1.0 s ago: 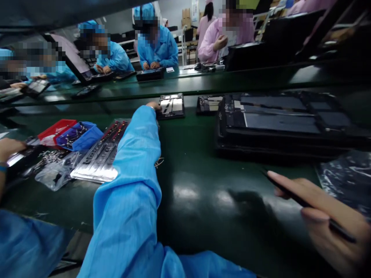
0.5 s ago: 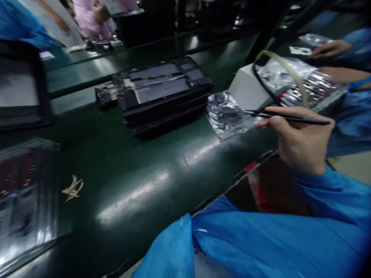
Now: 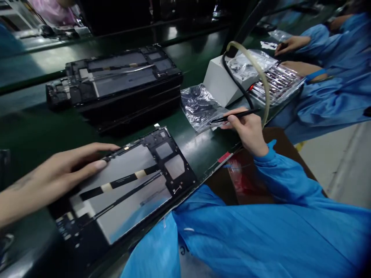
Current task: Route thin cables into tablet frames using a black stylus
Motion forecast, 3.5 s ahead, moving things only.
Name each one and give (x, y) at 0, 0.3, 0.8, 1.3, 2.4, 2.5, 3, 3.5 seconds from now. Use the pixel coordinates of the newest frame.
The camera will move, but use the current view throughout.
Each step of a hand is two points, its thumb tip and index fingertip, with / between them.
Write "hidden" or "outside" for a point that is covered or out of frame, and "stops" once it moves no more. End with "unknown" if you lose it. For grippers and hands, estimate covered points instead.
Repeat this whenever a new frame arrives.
black stylus: (235, 117) (234, 117) (233, 117) outside (156, 125) (122, 134) (130, 139) (129, 142)
right hand: (227, 116)/(224, 116) (224, 117)/(221, 118) (224, 119)/(220, 118) (342, 158)/(337, 148) (140, 136)/(141, 137) (110, 145)/(115, 149) (121, 150)/(127, 151) (123, 154)/(126, 156)

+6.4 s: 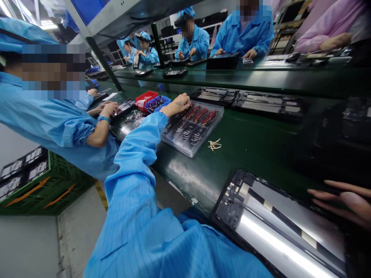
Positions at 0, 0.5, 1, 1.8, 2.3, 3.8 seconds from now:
black stylus: hidden hidden (319, 195) (362, 203) (319, 207) outside
thin black flex cable: hidden (192, 105) (257, 107) (300, 181) (289, 190) (325, 180)
left hand: (188, 106)/(188, 106) (189, 106)/(189, 105) (248, 103)/(249, 106) (303, 187)/(285, 176) (280, 180)/(267, 182) (334, 180)/(312, 168)

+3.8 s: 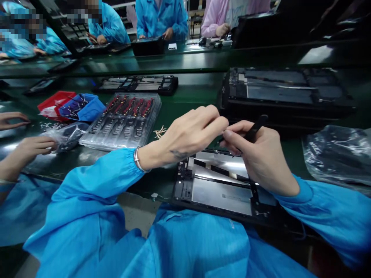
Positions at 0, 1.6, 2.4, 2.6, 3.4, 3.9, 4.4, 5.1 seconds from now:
black stylus: (253, 131) (250, 158) (246, 149) (251, 151) (261, 161) (261, 161) (265, 157) (258, 161)
thin black flex cable: (224, 134) (221, 159) (213, 134) (222, 143) (232, 159) stops
left hand: (225, 133)/(217, 129) (171, 191)/(174, 181) (224, 137)/(222, 143) (211, 149)/(214, 135) (212, 163)/(214, 160) (217, 164)/(217, 161) (213, 161)/(218, 159) (213, 160)/(225, 158)
right hand: (221, 132)/(222, 138) (220, 152)/(221, 153) (217, 144)/(219, 150) (232, 148)/(234, 155) (248, 161)/(249, 165) (245, 160)/(248, 165) (245, 159)/(250, 164) (245, 162)/(251, 166)

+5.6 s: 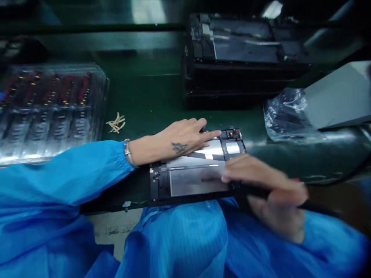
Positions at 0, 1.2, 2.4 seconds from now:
black stylus: (264, 192) outside (366, 228)
open black tablet frame: (198, 167) hidden (304, 96)
left hand: (209, 144)/(215, 135) (228, 103)/(208, 113) (205, 118)/(195, 109)
right hand: (276, 181)/(213, 174) (326, 147)/(337, 141) (268, 184)/(267, 163)

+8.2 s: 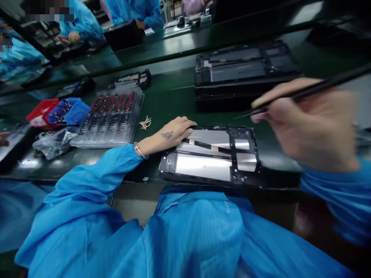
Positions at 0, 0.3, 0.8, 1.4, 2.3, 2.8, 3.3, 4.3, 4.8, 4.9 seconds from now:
black stylus: (304, 93) (222, 108) (221, 113) (220, 113) hidden hidden (181, 124) (196, 118) (197, 116) (198, 114)
thin black flex cable: hidden hidden hidden hidden hidden (108, 96) (134, 84) (180, 128) (175, 113) (179, 116)
beige adhesive backing strip: hidden hidden hidden hidden hidden hidden hidden (176, 114) (148, 114) (146, 119)
left hand: (191, 130)/(196, 125) (187, 134)/(193, 130) (186, 135)/(193, 132) (186, 136)/(193, 132) (115, 94)/(120, 97) (106, 101)/(109, 98) (123, 94)/(136, 96) (172, 122)/(172, 126) (141, 112)/(143, 115) (136, 118)/(145, 116)
right hand: (266, 99)/(256, 103) (204, 118)/(207, 120) (205, 123)/(207, 125) (204, 123)/(206, 125) unknown

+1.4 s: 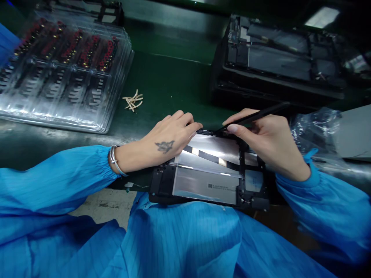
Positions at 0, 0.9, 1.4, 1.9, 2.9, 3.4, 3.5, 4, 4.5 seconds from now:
black stylus: (252, 118) hidden hidden (220, 135) (231, 123) (233, 119) (235, 116) (259, 110) (290, 103)
thin black flex cable: hidden hidden (58, 28) (129, 8) (201, 131) (195, 104) (201, 110) (212, 98) (237, 104)
beige adhesive backing strip: hidden hidden hidden hidden (200, 107) (139, 87) (134, 95) hidden hidden
left hand: (190, 133)/(198, 128) (74, 26)/(86, 37) (55, 37)/(61, 33) (98, 24)/(128, 45) (195, 122)/(187, 124) (129, 82)/(131, 87) (117, 88)/(133, 88) (233, 104)/(206, 124) (234, 105)/(226, 97)

